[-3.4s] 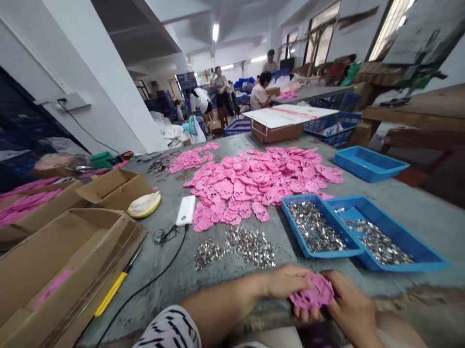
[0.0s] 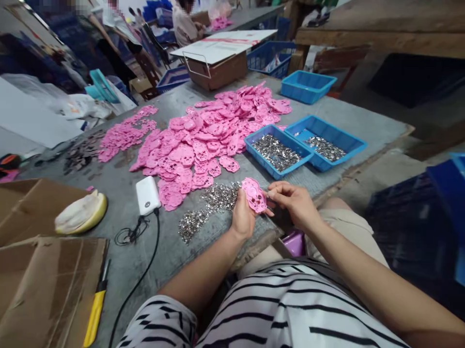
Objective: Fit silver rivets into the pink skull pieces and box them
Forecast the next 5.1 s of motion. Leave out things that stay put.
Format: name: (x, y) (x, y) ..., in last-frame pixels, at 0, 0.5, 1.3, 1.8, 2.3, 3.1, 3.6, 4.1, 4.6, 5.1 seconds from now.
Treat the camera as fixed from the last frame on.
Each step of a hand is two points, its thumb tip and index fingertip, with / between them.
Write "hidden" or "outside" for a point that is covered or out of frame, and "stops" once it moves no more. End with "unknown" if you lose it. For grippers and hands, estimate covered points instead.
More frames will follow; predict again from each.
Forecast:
pink plastic skull piece: (254, 195) (254, 190) (255, 193) (255, 193) (254, 193) (290, 230) (289, 229) (288, 229) (287, 227) (285, 223)
left hand: (243, 183)/(261, 188) (256, 191)/(255, 173) (262, 201)/(258, 177) (263, 202)/(259, 178) (256, 197)/(253, 178) (301, 249)/(298, 226) (298, 249)/(301, 227) (299, 248)/(300, 224) (299, 245)/(297, 224) (298, 241)/(293, 222)
right hand: (266, 192)/(272, 200) (264, 194)/(268, 200) (265, 196)/(268, 202) (261, 196)/(265, 203) (271, 190)/(271, 195) (256, 192)/(257, 191) (256, 191)/(253, 195) (255, 190)/(252, 193) (252, 189)/(250, 191) (256, 186)/(254, 187)

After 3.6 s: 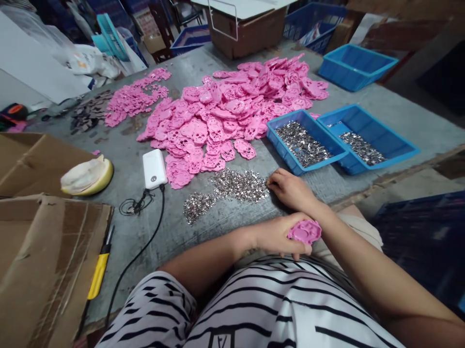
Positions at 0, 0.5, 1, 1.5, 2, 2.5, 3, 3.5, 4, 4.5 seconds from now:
pink plastic skull piece: (304, 231) (303, 231) (302, 229) (302, 226) (296, 222) (294, 221) (294, 220) (288, 213) (266, 189) (266, 191)
left hand: (312, 255)/(318, 232) (314, 254)/(316, 228) (314, 251)/(314, 228) (316, 248)/(310, 225) (319, 237)/(305, 219) (315, 230)/(304, 216) (315, 231)/(303, 218) (306, 218)/(294, 204) (290, 195)/(268, 179) (288, 194)/(267, 180)
right hand: (271, 184)/(266, 187) (270, 183)/(266, 185) (266, 181)/(263, 183) (272, 178)/(269, 179) (273, 178)/(272, 179) (274, 177)/(269, 176) (297, 158)/(293, 158) (299, 144)/(306, 146) (290, 187)/(293, 192) (280, 191)/(287, 196)

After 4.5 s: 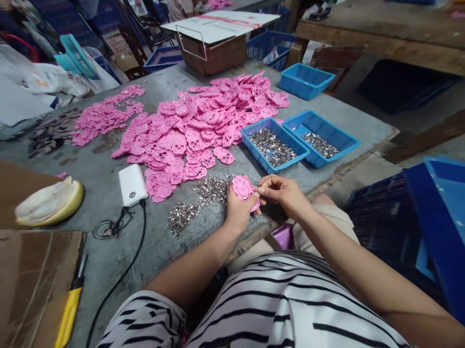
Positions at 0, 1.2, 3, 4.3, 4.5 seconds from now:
left hand: (264, 190)/(246, 180) (238, 182)/(255, 182) (268, 192)/(251, 186) (245, 181)/(249, 171) (245, 185)/(249, 170)
right hand: (256, 188)/(263, 193) (253, 196)/(258, 197) (266, 190)/(267, 189) (259, 187)/(265, 198) (259, 190)/(264, 198)

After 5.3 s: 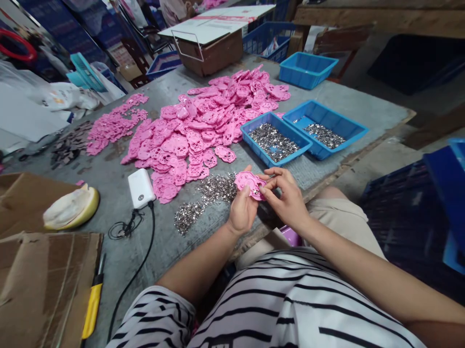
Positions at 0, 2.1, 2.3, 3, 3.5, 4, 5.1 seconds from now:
pink plastic skull piece: (251, 185) (254, 192) (250, 189) (250, 189) (246, 185) (252, 192) (259, 193)
left hand: (249, 183)/(248, 165) (249, 184)/(259, 176) (265, 189)/(253, 178) (268, 192)/(254, 178) (263, 194)/(253, 180) (254, 184)/(256, 181) (256, 181)/(261, 179)

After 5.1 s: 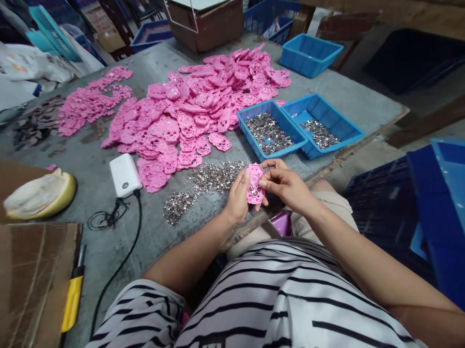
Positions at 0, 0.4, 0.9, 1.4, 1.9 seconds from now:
left hand: (253, 170)/(257, 169) (253, 170)/(257, 169) (254, 171)/(258, 169) (256, 172)/(259, 172) (265, 181)/(260, 173)
right hand: (257, 181)/(262, 188) (257, 180)/(261, 188) (258, 181)/(262, 189) (257, 183)/(261, 189) (274, 168)/(268, 173)

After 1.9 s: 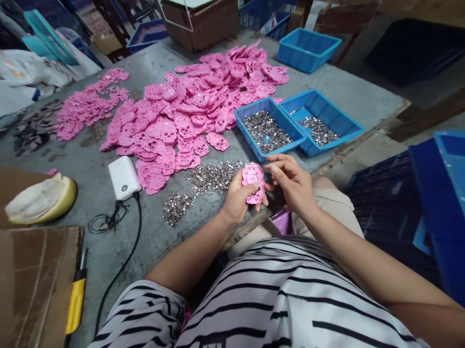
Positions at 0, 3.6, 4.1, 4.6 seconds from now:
left hand: (263, 180)/(258, 173) outside outside unknown

